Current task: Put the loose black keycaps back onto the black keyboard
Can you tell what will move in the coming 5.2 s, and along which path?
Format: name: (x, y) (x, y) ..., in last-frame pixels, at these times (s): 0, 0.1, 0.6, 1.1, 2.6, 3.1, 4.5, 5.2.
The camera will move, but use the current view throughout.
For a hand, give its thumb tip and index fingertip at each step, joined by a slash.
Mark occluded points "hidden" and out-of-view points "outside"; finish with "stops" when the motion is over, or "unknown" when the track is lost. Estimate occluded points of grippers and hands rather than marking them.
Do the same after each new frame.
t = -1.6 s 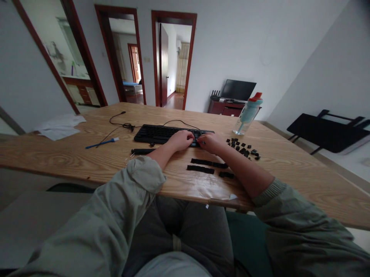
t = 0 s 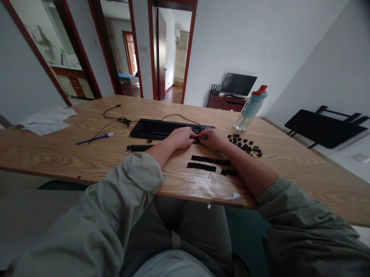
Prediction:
right hand: (200, 139)/(196, 138) (200, 141)/(197, 140) (241, 125)/(237, 124) (249, 142)/(249, 144) (230, 142)/(225, 141) (229, 143)/(225, 143) (258, 142)/(255, 143) (247, 145)/(244, 143)

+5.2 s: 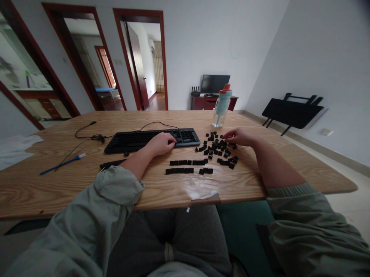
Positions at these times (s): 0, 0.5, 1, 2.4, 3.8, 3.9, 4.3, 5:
right hand: (224, 141)/(222, 139) (219, 141)/(215, 140) (217, 141)/(218, 141) (234, 146)/(233, 145) (231, 146)/(233, 146) (231, 144)/(233, 145) (229, 133)/(226, 136) (231, 144)/(233, 145)

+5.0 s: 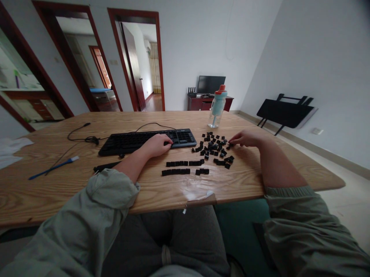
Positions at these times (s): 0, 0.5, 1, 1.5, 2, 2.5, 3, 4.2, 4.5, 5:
right hand: (226, 144)/(229, 146) (226, 148)/(231, 150) (223, 146)/(225, 147) (222, 147)/(225, 148) (219, 148)/(227, 151) (223, 150)/(224, 151) (217, 149)/(220, 150) (214, 149)/(212, 149) stops

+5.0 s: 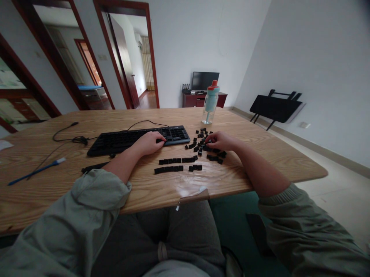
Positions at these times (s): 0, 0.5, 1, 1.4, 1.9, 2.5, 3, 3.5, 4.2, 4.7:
black keycap: hidden hidden hidden hidden hidden (214, 129) (216, 128) (191, 137) (178, 143) (175, 147)
left hand: (164, 142)/(166, 142) (164, 142)/(167, 142) (164, 142)/(166, 142) (164, 142)/(167, 143) (164, 142)/(167, 142) (164, 142)/(166, 142) (164, 142)/(166, 143) (179, 140)/(181, 135) (179, 147)/(184, 144) (174, 150)/(180, 149)
right hand: (207, 146)/(204, 144) (207, 146)/(203, 143) (206, 146)/(203, 144) (207, 140)/(204, 141) (205, 142)/(205, 143) (214, 129)/(214, 130) (216, 126)/(215, 128) (192, 136)/(192, 140) (186, 142)/(188, 146) (199, 148)/(196, 149)

